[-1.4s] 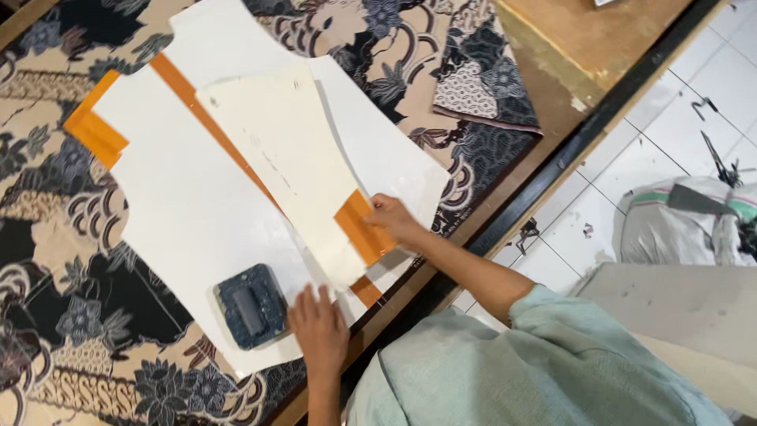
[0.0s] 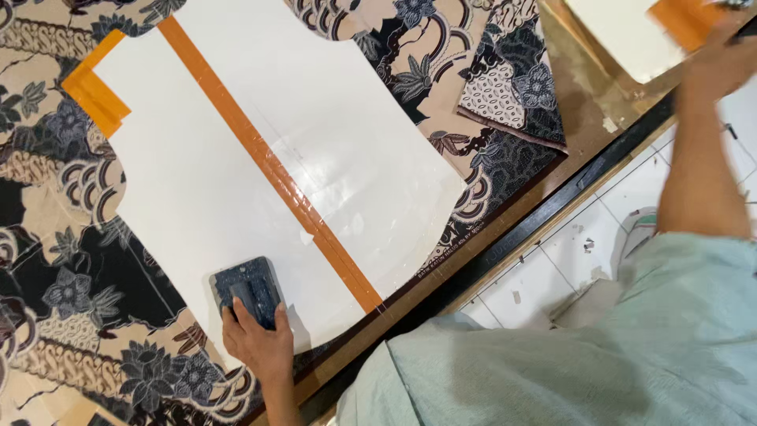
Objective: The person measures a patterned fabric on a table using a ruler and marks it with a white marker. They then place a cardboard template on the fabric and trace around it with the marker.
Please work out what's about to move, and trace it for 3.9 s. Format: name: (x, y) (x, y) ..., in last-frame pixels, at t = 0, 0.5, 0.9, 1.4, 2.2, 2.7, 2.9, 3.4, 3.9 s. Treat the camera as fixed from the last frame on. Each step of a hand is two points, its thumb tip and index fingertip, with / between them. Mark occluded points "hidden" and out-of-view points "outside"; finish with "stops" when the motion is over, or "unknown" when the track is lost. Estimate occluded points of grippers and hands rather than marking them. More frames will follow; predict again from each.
dark blue pattern weight: (247, 293) (244, 290) (239, 292) (253, 282) (173, 361) (187, 384) (190, 382) (202, 378) (202, 378)
patterned batik fabric: (101, 266) (89, 267) (103, 257) (114, 336) stops
large white shirt template with orange stripe: (266, 166) (266, 166) (266, 166) (266, 166) (266, 166) (266, 166) (266, 166) (323, 213) (321, 203)
left hand: (280, 306)/(232, 298) (278, 308)/(228, 298) (272, 311)/(220, 300) (291, 285)/(223, 274) (211, 348)/(146, 351) (217, 374)/(154, 384) (221, 372)/(168, 372) (354, 308)/(345, 300) (353, 303)/(345, 289)

